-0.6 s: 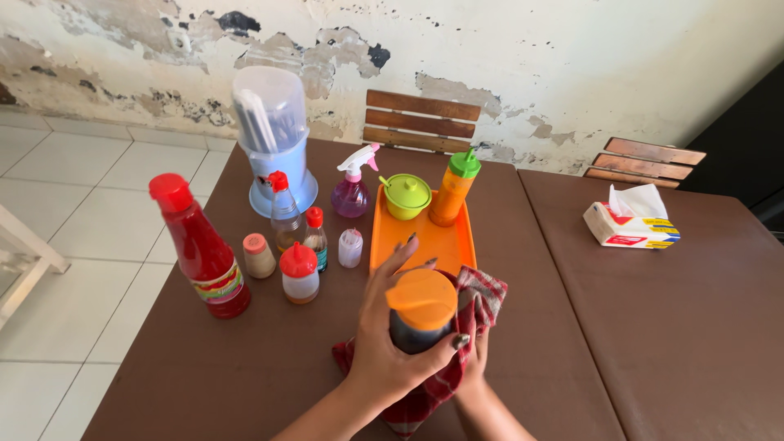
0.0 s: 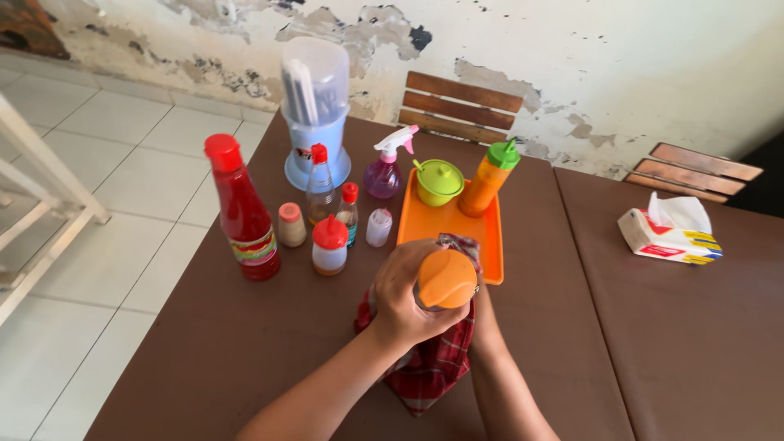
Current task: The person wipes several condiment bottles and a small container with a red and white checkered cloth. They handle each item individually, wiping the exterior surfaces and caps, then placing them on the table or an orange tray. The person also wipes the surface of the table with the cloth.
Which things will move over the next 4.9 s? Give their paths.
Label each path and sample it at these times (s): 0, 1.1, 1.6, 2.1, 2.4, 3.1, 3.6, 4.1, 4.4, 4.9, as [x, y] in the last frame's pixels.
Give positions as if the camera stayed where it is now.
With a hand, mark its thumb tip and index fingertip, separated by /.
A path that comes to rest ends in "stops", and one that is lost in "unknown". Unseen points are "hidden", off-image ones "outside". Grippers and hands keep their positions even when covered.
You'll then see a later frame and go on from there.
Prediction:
dark sauce dispenser with orange lid: [445, 287] [279, 272] [291, 271] stops
orange squeeze bottle with green cap: [489, 179] [489, 179] [489, 179] [489, 179] [496, 170] [395, 295] [415, 290] [420, 296] [426, 299] [442, 303]
red and white checkered cloth: [426, 361] [476, 336] [532, 335] [574, 332] [572, 332] [621, 316] [564, 307] [464, 312] stops
left hand: [466, 290]/[438, 250] [303, 286]/[251, 258] [461, 230]/[449, 195] [513, 176]/[495, 124] [522, 165]/[492, 116] [422, 304]/[383, 233] [439, 322]/[395, 245] [426, 307]/[417, 284] [427, 305]/[418, 282] [446, 343]/[419, 297]
right hand: [472, 268]/[448, 254] [561, 306]/[555, 299] [648, 325]/[642, 302] [674, 335]/[665, 315] [682, 335]/[671, 315] outside/[763, 278] [632, 282]/[604, 295] [429, 315]/[436, 264] [431, 312]/[442, 292] [444, 309]/[441, 277]

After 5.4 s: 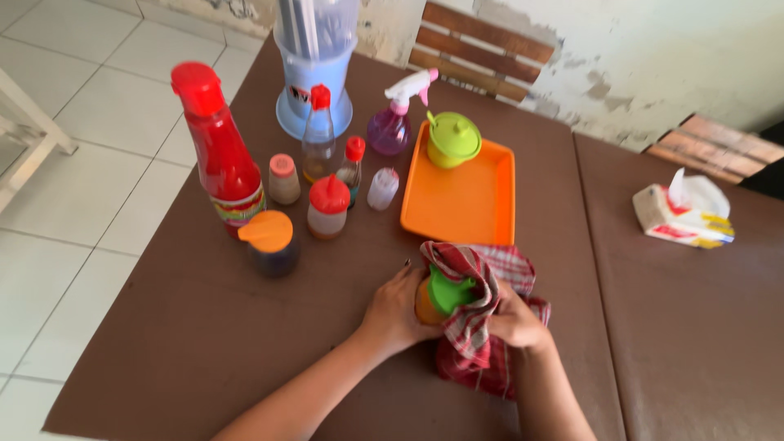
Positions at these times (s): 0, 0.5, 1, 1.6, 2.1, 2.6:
orange squeeze bottle with green cap: [439, 296] [436, 296] [439, 295] [443, 295] [464, 321] [461, 344]
left hand: [447, 328]/[427, 275] [456, 318]/[433, 283] [447, 316]/[439, 287] [452, 326]/[434, 282] [455, 327]/[448, 295] [462, 345]/[468, 302]
right hand: [472, 319]/[461, 286] [462, 320]/[460, 259] [467, 300]/[463, 260] [478, 298]/[483, 263] [484, 331]/[488, 292] [485, 385]/[480, 296]

